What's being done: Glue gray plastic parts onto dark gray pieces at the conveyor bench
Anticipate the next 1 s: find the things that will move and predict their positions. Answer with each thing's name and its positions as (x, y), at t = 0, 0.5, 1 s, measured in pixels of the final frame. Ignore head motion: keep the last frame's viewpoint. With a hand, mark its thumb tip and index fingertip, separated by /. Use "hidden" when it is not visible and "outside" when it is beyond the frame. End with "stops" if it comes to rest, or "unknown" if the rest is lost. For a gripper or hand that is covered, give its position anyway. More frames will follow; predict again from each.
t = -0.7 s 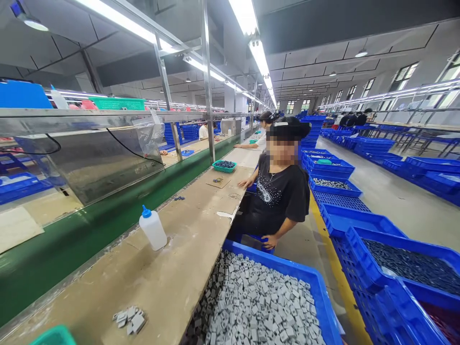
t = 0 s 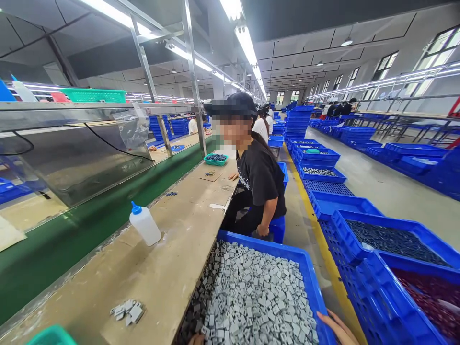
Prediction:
right hand: (320, 312)/(315, 312) (311, 304)/(322, 294) (234, 261)/(236, 266)

